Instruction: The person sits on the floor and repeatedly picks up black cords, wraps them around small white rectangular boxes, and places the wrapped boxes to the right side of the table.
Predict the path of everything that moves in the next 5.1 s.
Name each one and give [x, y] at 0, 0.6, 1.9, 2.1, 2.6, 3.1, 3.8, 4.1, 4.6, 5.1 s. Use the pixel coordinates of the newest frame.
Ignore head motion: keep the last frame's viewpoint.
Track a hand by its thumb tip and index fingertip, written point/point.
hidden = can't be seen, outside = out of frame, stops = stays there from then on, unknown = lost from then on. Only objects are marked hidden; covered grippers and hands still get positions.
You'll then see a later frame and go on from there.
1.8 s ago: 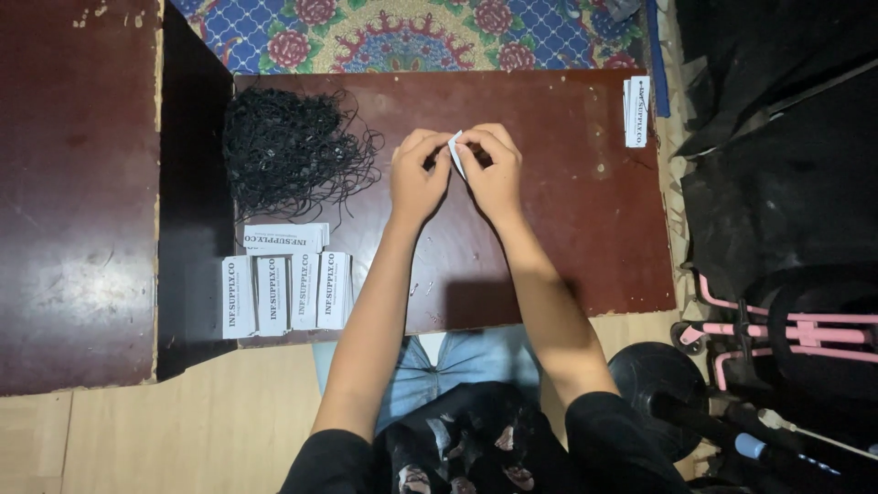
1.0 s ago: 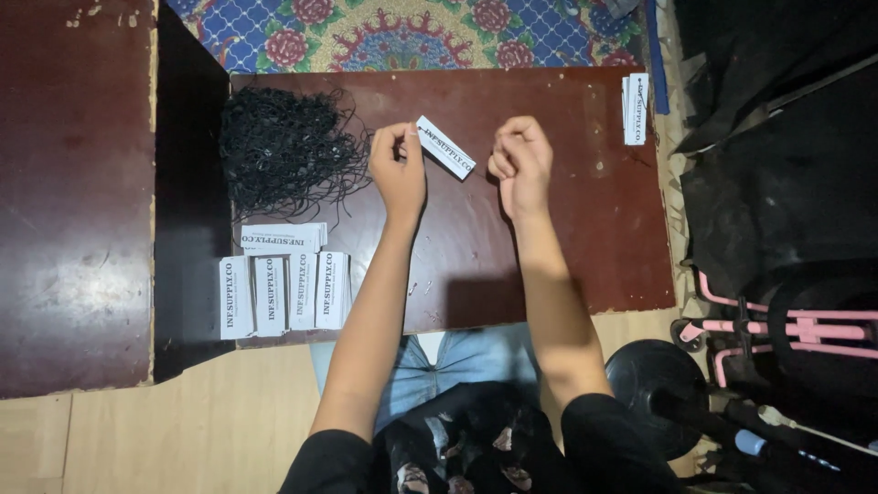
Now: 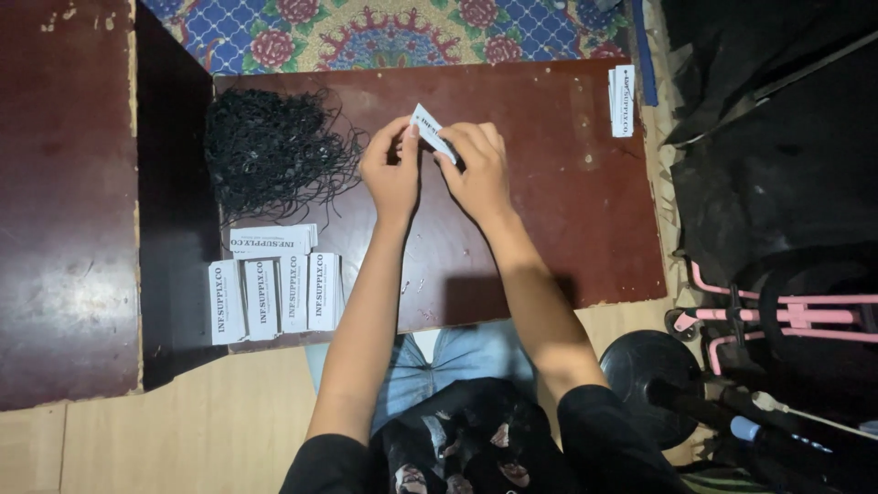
white printed tag: [434, 133] [707, 68] [624, 93] [624, 94] stops
thin black cord: hidden hidden hidden hidden hidden [364, 145] [389, 152] [388, 145] [377, 151] [414, 135]
left hand: [413, 124]/[411, 115] [420, 125]/[429, 132] [423, 129]/[432, 138] [423, 129]/[431, 137] [349, 127]/[361, 121] [318, 144]/[331, 133] [315, 141]/[330, 135] [329, 137]/[346, 132] [344, 131]/[361, 126] [386, 124]/[402, 131]
right hand: [437, 153]/[438, 134] [695, 87]/[699, 82] [610, 95]/[627, 79] [610, 94]/[625, 80] [499, 118]/[500, 100] [375, 160]/[373, 148] [419, 149]/[422, 146] [401, 158]/[402, 155] [381, 163]/[389, 167] [430, 128]/[427, 115]

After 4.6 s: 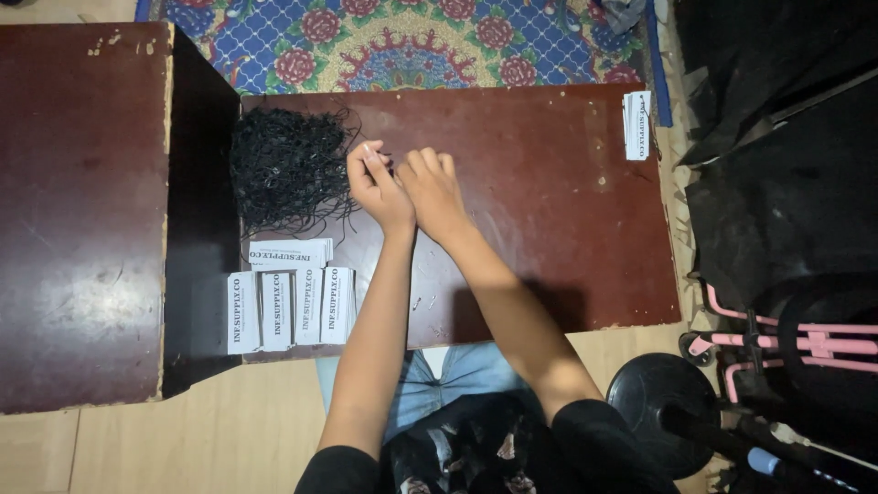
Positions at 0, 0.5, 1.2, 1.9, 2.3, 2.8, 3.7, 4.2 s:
thin black cord: [394, 169] [431, 155] [467, 147] [468, 151] [439, 158] [438, 161] [433, 162] [435, 167]
left hand: [363, 150]/[380, 145] [403, 144]/[419, 151] [467, 173]/[461, 160] [462, 163]/[458, 169] [416, 142]/[429, 161] [424, 141]/[425, 165] [428, 146]/[427, 170] [421, 142]/[423, 166]
right hand: [397, 180]/[405, 184] [446, 148]/[443, 136] [479, 131]/[481, 106] [483, 130]/[482, 106] [453, 140]/[452, 123] [447, 154]/[446, 144] [436, 165]/[432, 164] [443, 151]/[440, 140]

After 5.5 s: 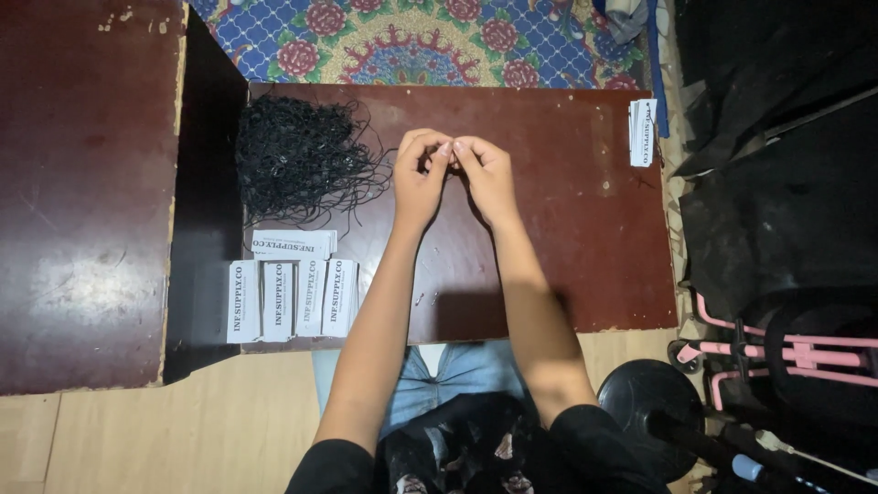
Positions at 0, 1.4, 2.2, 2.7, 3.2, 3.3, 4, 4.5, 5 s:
white printed tag: [339, 298] [335, 299] [471, 164] [475, 156] [487, 140] [484, 138] [483, 143] stops
left hand: [449, 144]/[451, 137] [436, 147]/[438, 142] [437, 145]/[440, 134] [448, 147]/[449, 139] [457, 150]/[459, 148] [454, 149]/[457, 147] [455, 152]/[459, 146] [457, 154]/[460, 148] [468, 153]/[476, 149]
right hand: [457, 143]/[445, 151] [333, 284]/[319, 264] [479, 149]/[484, 117] [488, 140]/[500, 132] [499, 137]/[502, 126] [494, 140]/[500, 125] [476, 146]/[487, 127] [469, 153]/[473, 137] [474, 149]/[475, 149]

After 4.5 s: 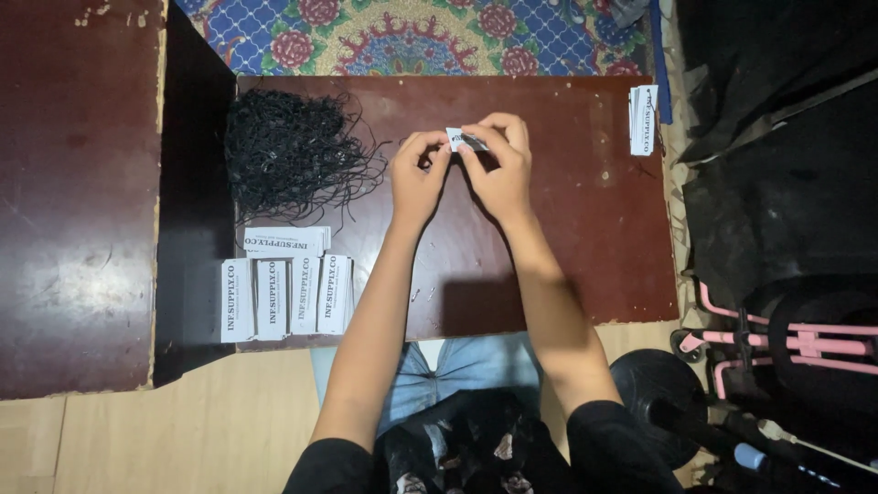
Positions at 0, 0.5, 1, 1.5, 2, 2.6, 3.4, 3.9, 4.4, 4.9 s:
white printed tag: [471, 140] [470, 139] [454, 132] [442, 148] [432, 148] [537, 88] [658, 116] [647, 117] stops
left hand: [449, 147]/[452, 141] [459, 146]/[468, 141] [419, 138]/[423, 140] [413, 135]/[418, 141] [403, 128]/[405, 131] [420, 127]/[416, 118] [422, 133]/[421, 125] [425, 135]/[425, 128] stops
right hand: [461, 145]/[464, 129] [466, 142]/[466, 142] [521, 128]/[524, 129] [441, 174]/[448, 153] [430, 172]/[434, 149] [531, 115]/[539, 98] [649, 126]/[663, 120] [635, 130]/[656, 121] [633, 126]/[646, 116] [631, 125]/[645, 116]

